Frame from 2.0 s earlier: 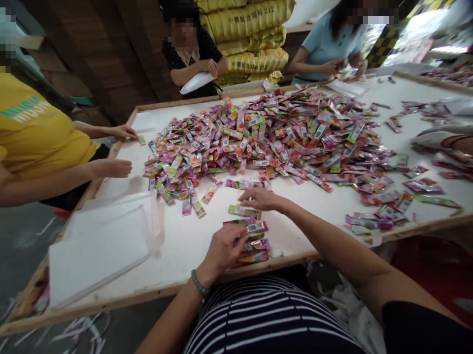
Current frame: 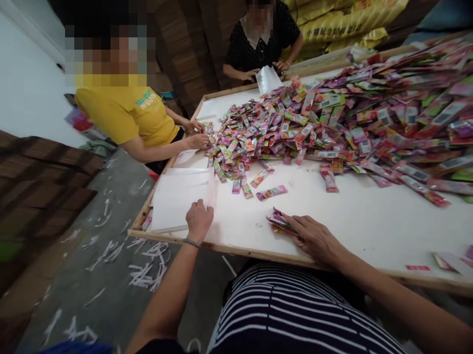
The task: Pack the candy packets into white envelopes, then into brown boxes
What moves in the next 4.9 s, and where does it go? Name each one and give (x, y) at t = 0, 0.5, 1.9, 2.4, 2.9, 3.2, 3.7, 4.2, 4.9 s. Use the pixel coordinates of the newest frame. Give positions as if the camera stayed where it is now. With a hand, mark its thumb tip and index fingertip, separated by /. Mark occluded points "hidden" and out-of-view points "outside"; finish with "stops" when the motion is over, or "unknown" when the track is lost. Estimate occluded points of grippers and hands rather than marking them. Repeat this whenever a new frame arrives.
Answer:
bunch of colorful candy packets: (283, 223) (282, 212) (267, 197) (251, 203) (239, 208) hidden hidden hidden hidden
white padded envelope: (182, 201) (203, 214) (255, 193) (236, 200) (233, 219) (237, 228) (258, 221) (263, 228) (263, 228)
bunch of colorful candy packets: hidden hidden hidden hidden hidden (309, 169) (335, 189) (343, 196) (327, 213)
left hand: (206, 206)/(202, 203) (224, 218)/(226, 217) (248, 185)/(238, 182) (213, 171)/(201, 164) (232, 202)/(235, 200) (270, 210)/(279, 210) (305, 208)/(310, 205) (299, 173)/(298, 179) (209, 179)/(203, 188)
right hand: (295, 234)/(279, 214) (285, 225)/(277, 208) (265, 184)/(264, 184) (228, 167)/(233, 170) unknown

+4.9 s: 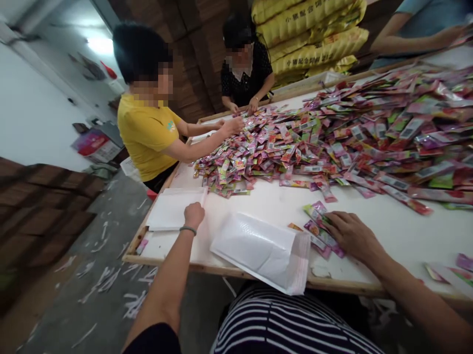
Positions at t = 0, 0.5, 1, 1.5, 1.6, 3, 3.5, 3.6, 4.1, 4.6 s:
bunch of colorful candy packets: (319, 228) (318, 228) (322, 213) (334, 216) (338, 212) (316, 227) (313, 224) (307, 222) (314, 238) (320, 237)
white padded envelope: (174, 209) (175, 211) (367, 132) outside outside hidden hidden hidden hidden hidden
left hand: (204, 199)/(198, 209) (197, 216)/(196, 214) (355, 150)/(356, 140) outside outside (293, 244)/(299, 231) (297, 245)/(300, 231) (293, 243)/(295, 228) (306, 247)/(308, 221) (305, 243)/(311, 224)
right hand: (325, 224)/(321, 217) (325, 223)/(321, 217) (321, 207)/(324, 206) (345, 205)/(340, 202) (348, 205)/(343, 202) (327, 189)/(327, 180) (316, 228)/(314, 211) (309, 237)/(305, 214) (313, 180)/(313, 176) (333, 197)/(319, 189)

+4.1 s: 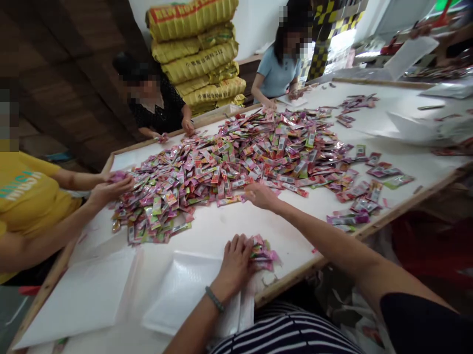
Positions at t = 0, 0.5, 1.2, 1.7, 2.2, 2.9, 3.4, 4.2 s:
white padded envelope: (197, 293) (197, 293) (197, 293) (197, 293) (197, 293) (199, 293) (184, 286) (195, 273)
bunch of colorful candy packets: (261, 254) (265, 250) (264, 249) (258, 244) (266, 241) (248, 249) (274, 229) (234, 264)
left hand: (258, 267)/(252, 238) (257, 262)/(255, 240) (258, 261)/(256, 240) (238, 225)/(244, 219) (257, 233)/(261, 231) (225, 305)/(234, 302) (212, 281)/(216, 258) (225, 280)/(223, 246)
right hand: (244, 199)/(243, 195) (262, 209)/(250, 205) (268, 233)/(265, 225) (270, 233)/(268, 230) (273, 213)/(268, 212) (265, 255)/(248, 242) (288, 234)/(272, 217) (241, 260)/(227, 258)

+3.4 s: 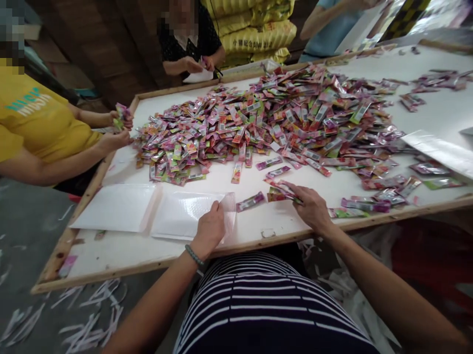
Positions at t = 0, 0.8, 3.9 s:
white padded envelope: (192, 216) (204, 207) (205, 189)
bunch of colorful candy packets: (282, 192) (239, 210) (204, 182)
left hand: (215, 220)/(221, 205) (227, 221)/(231, 195) unknown
right hand: (295, 200)/(284, 182) (245, 208)/(233, 205) (213, 181)/(210, 186)

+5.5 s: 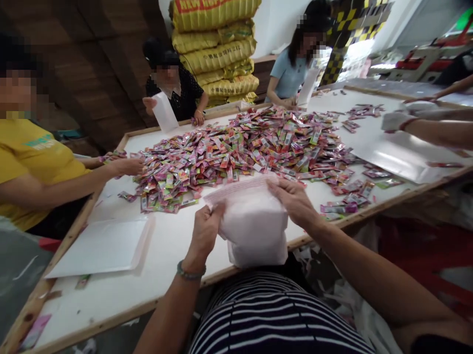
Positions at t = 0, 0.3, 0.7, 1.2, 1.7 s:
white padded envelope: (253, 221) (249, 201) (258, 213) (265, 248) (264, 238)
left hand: (227, 202)/(229, 200) (228, 185)/(230, 186) (230, 197)/(230, 200) (250, 202)/(247, 205) (249, 204)/(248, 203)
right hand: (266, 185)/(264, 196) (268, 175)/(261, 183) (286, 177)/(288, 194) (245, 199)/(242, 201) (308, 216)/(310, 213)

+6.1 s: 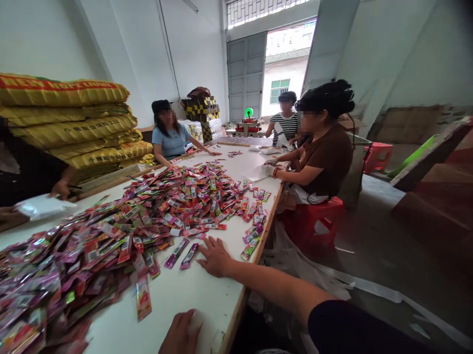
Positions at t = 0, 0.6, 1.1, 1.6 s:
left hand: (193, 320)/(196, 311) outside unknown
right hand: (197, 260)/(199, 244) (213, 273)/(213, 259) stops

